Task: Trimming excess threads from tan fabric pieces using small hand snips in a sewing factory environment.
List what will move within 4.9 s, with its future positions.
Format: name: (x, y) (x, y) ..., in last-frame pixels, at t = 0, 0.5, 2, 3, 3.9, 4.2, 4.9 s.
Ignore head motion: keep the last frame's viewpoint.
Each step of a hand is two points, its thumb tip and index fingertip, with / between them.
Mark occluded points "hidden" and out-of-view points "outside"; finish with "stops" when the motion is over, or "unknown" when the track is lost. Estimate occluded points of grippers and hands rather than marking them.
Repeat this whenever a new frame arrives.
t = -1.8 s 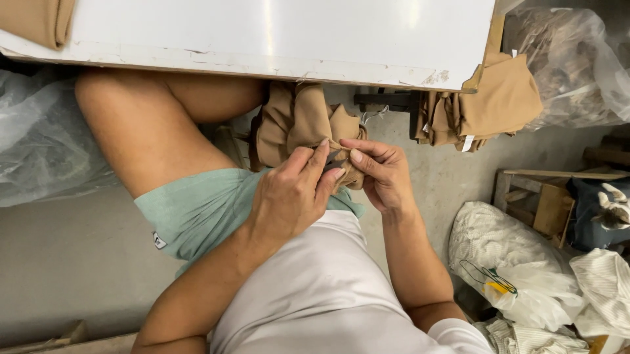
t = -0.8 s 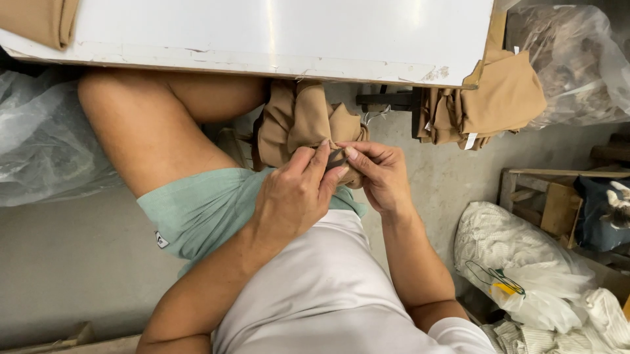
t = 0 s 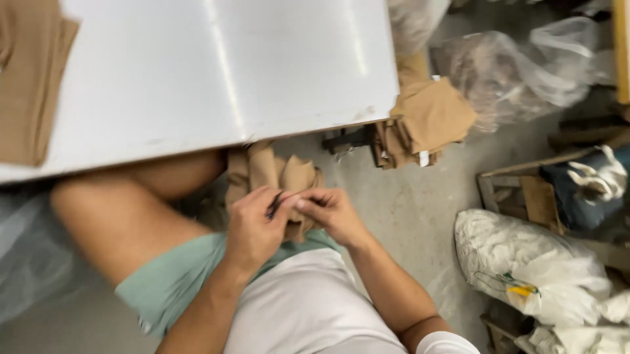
tan fabric garment: (276, 182) (268, 192) (267, 188) stops
blue-handled thread snips: (275, 206) (263, 194) (290, 210) (290, 208) (289, 206) (286, 204) (275, 207)
left hand: (297, 197)/(288, 197) (281, 182)/(276, 199) (294, 217)/(287, 191) (293, 215)/(287, 189) (297, 209)/(286, 187) (294, 208)/(284, 184) (289, 204)/(297, 196)
right hand: (294, 204)/(290, 199) (298, 206)/(298, 201) (304, 193)/(297, 190) (303, 191)/(296, 187) (300, 194)/(297, 189) (296, 198)/(295, 193) (299, 198)/(300, 193)

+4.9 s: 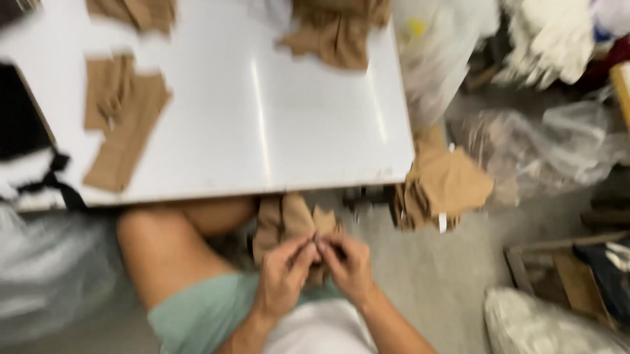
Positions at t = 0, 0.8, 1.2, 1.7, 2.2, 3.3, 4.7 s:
left hand: (313, 249)/(320, 243) (321, 247)/(331, 244) (304, 239)/(320, 250) (320, 242)/(320, 236) (311, 236)/(312, 243) (316, 233)/(317, 240) (305, 238)/(305, 248)
right hand: (321, 246)/(322, 242) (335, 242)/(337, 239) (347, 238)/(344, 237) (333, 243)/(333, 244) (339, 241)/(336, 240) (332, 243)/(332, 243) (329, 244)/(326, 246)

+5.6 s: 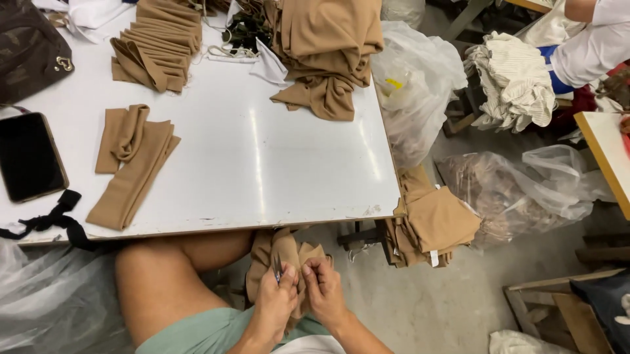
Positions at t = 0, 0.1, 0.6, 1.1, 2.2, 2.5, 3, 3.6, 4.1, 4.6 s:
blue-handled thread snips: (278, 274) (276, 279) (283, 282) (288, 281) (283, 287) (268, 278) (260, 288) (263, 294) (271, 284) (275, 282)
left hand: (290, 266)/(291, 282) (291, 274)/(292, 285) (301, 269)/(297, 272) (302, 279)/(299, 279) (295, 288)/(300, 297) (284, 272)/(291, 277) (273, 274)/(278, 277) (280, 286)/(282, 296) (284, 279)/(286, 297) (285, 276)/(289, 284)
right hand: (307, 268)/(305, 271) (312, 261)/(311, 265) (324, 262)/(322, 265) (319, 264)/(316, 268) (296, 282)/(295, 272) (294, 287)/(292, 277) (287, 291)/(285, 282) (304, 310)/(297, 294) (314, 299)/(304, 292) (303, 301)/(304, 292)

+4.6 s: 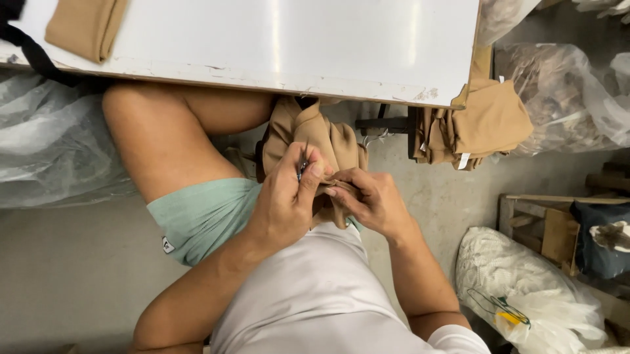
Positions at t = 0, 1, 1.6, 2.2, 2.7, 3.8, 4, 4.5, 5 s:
blue-handled thread snips: (302, 166) (305, 165) (274, 165) (298, 180) (305, 175) (306, 182) (301, 176) (319, 187) (309, 175)
left hand: (316, 161)/(319, 170) (325, 155)/(327, 172) (298, 154)/(302, 168) (324, 186)/(310, 178) (304, 179)/(300, 175) (320, 179)/(315, 183) (313, 175)/(308, 178) (337, 180)/(338, 189) (318, 179)/(326, 164)
right hand: (329, 189)/(331, 179) (319, 192)/(335, 197) (322, 180)/(322, 175) (323, 187)/(326, 145) (318, 187)/(321, 159) (317, 187)/(318, 170) (321, 189)/(319, 172) (326, 180)/(325, 182) (326, 171)/(320, 173)

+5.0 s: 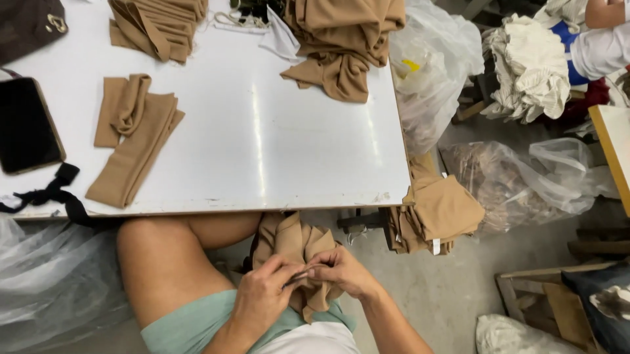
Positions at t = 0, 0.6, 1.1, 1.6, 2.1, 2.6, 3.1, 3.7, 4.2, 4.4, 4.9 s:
tan fabric garment: (295, 258) (296, 252) (293, 251) (287, 247) (289, 251) (285, 252) (287, 258) (294, 260) (296, 246) stops
blue-handled thread snips: (292, 278) (285, 277) (280, 286) (278, 281) hidden hidden hidden hidden (274, 287) (263, 285) (260, 284)
left hand: (301, 280)/(306, 266) (297, 270)/(298, 258) (296, 277)/(292, 268) (293, 273)/(291, 259) (283, 280)/(294, 262) (286, 277)/(288, 267) (314, 284)/(307, 289) (311, 285)/(307, 295) (283, 263)/(287, 275) (275, 262)/(281, 274) (268, 263)/(269, 272)
right hand: (307, 272)/(303, 275) (304, 277)/(302, 269) (306, 274)/(307, 273) (302, 275)/(298, 273) (303, 270)/(301, 273) (309, 273)/(311, 275) (306, 284)/(312, 287) (314, 289)/(320, 293) (296, 276)/(290, 272) (288, 273)/(280, 267) (290, 272)/(280, 263)

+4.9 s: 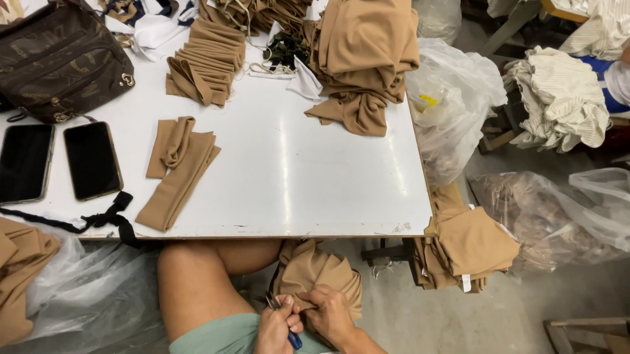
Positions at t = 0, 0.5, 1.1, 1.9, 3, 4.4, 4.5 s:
tan fabric garment: (317, 278) (313, 282) (329, 317) (322, 304) (315, 291) (317, 301) (318, 301)
blue-handled thread snips: (281, 317) (273, 298) (298, 314) (309, 304) (338, 310) (294, 299) (293, 298)
left hand: (289, 296)/(290, 305) (287, 285)/(285, 282) (319, 327)/(308, 316) (319, 303)/(314, 314) (345, 318)/(336, 291) (305, 294)/(302, 279) (305, 293)/(303, 279)
right hand: (309, 306)/(300, 296) (317, 296)/(315, 300) (368, 329)/(363, 340) (356, 321)/(349, 313) (362, 304)/(339, 297) (356, 305)/(348, 302) (357, 302)/(349, 295)

